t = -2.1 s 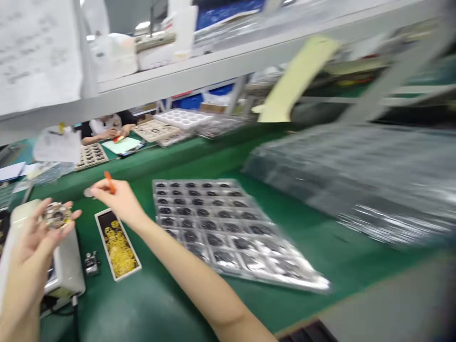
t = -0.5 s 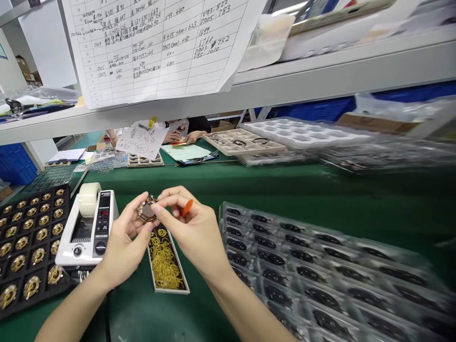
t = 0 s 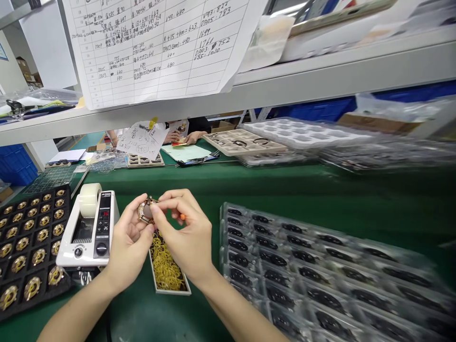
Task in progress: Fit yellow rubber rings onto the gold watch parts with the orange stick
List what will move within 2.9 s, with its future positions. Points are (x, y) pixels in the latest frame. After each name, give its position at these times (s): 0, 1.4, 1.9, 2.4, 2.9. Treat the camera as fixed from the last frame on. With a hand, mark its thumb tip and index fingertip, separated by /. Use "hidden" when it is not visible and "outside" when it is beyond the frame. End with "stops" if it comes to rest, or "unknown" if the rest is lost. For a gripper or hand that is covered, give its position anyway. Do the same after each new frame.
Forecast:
orange stick: (182, 217) (176, 221) (171, 232) (166, 214) (178, 251)
gold watch case: (147, 211) (146, 211) (142, 210) (144, 210) (136, 214)
left hand: (158, 223)/(149, 196) (151, 216)/(145, 200) (142, 212)/(139, 203) (145, 214)/(146, 210) (144, 212)/(137, 214)
right hand: (156, 205)/(153, 214) (154, 207)/(151, 216) (148, 210)/(152, 211) (151, 209)/(153, 217) (155, 222)/(145, 226)

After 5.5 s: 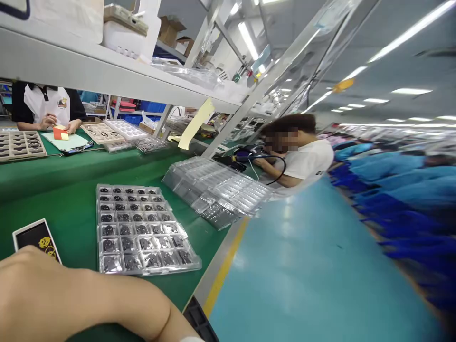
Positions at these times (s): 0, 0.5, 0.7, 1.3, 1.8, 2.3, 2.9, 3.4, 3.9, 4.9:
orange stick: hidden hidden hidden outside (53, 280) (68, 253) outside outside outside outside
gold watch case: hidden hidden hidden outside outside (2, 216) outside outside outside outside
round metal case back: hidden hidden hidden hidden outside (2, 214) outside outside outside hidden

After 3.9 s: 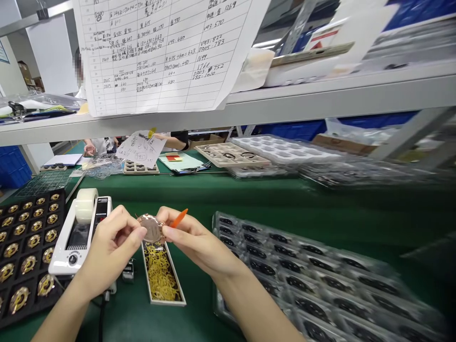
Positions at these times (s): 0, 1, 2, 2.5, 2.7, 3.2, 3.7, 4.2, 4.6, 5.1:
orange stick: (177, 221) (170, 226) (183, 201) (239, 178) (243, 180) (254, 230) (193, 240) (214, 253) (187, 253) (239, 213)
gold watch case: (151, 229) (141, 240) (177, 217) (188, 210) stops
gold watch case: hidden hidden hidden hidden hidden (139, 212) (131, 207) (135, 213) (142, 215) (148, 224)
round metal case back: (150, 229) (140, 241) hidden hidden hidden hidden hidden hidden hidden hidden
yellow ring: hidden hidden hidden hidden hidden (139, 211) (130, 207) (134, 213) (142, 215) (148, 223)
piece of clear tape: (150, 229) (140, 241) hidden hidden hidden hidden hidden hidden hidden hidden
left hand: (142, 226)/(140, 243) (154, 247)/(157, 230) unknown
right hand: (162, 226)/(165, 236) (155, 237)/(153, 242) (168, 198)/(172, 198) (224, 177)/(214, 187) (225, 178)/(217, 190) (233, 200)/(194, 227) (159, 227)/(152, 231) (162, 233)/(152, 233) (158, 229)/(145, 227) (207, 198)/(183, 202)

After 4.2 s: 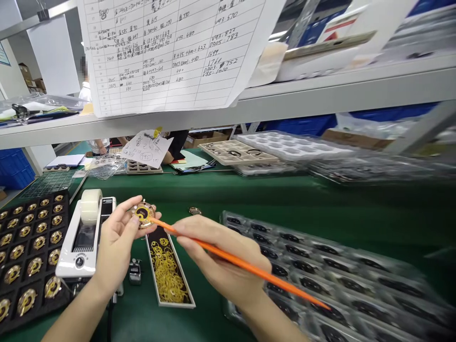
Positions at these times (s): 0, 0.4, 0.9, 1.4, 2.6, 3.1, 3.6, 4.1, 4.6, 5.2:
orange stick: (232, 258) (200, 257) (256, 215) (217, 228) (205, 215) (262, 189) (260, 293) (226, 253) (210, 225) (203, 232)
gold watch case: (142, 215) (151, 217) (156, 226) (147, 230) (147, 216) (165, 225) (185, 244) (179, 237) (177, 233) (180, 235)
yellow ring: (142, 215) (150, 217) (156, 225) hidden (172, 227) hidden hidden hidden hidden hidden
left hand: (143, 212)/(143, 198) (153, 216)/(150, 202) (164, 228)/(160, 214) (159, 227)/(157, 224) (154, 221)/(150, 204) (178, 233)/(166, 213) (198, 252)/(187, 232) (188, 246)/(182, 225) (183, 242)/(180, 218) (185, 244)/(184, 222)
right hand: (173, 236)/(164, 237) (168, 231)/(154, 230) (220, 199)/(194, 204) (192, 215)/(178, 230) (177, 228)/(182, 233) (232, 194)/(221, 196) (263, 292)/(253, 294) (223, 255)/(216, 259) (182, 227)/(187, 237) (186, 231)/(187, 240)

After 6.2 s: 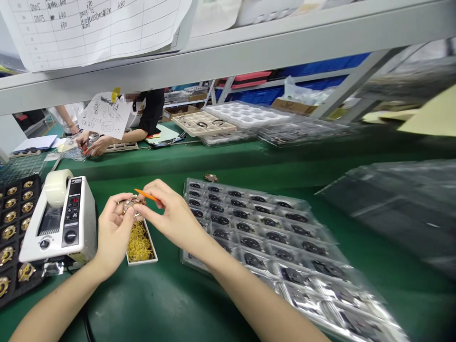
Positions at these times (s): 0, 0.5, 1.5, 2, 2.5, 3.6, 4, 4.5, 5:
orange stick: (150, 197) (163, 227) (158, 230) (177, 209) (165, 221) (179, 198) (183, 200) (157, 204) (157, 201)
gold watch case: (133, 206) (128, 211) (131, 213) (134, 217) (128, 217) (145, 184) (147, 186) (128, 209) (130, 213)
round metal case back: hidden hidden hidden (134, 218) hidden (144, 184) (145, 187) (127, 209) (129, 213)
piece of clear tape: hidden hidden hidden hidden hidden hidden (51, 276) (102, 243) (127, 213)
left hand: (136, 204)/(133, 198) (137, 210)/(132, 213) (137, 214)/(138, 203) (139, 208)/(133, 209) (142, 218)/(133, 220) (75, 266)/(93, 273) (48, 275)/(52, 285) (91, 244)/(88, 265) (126, 213)/(120, 231)
right hand: (138, 204)/(141, 206) (148, 212)/(139, 212) (143, 209)/(135, 213) (148, 201)/(147, 206) (138, 211)/(156, 227) (145, 193)/(151, 200) (148, 194)/(153, 202) (138, 213)/(140, 220) (143, 211)/(145, 219)

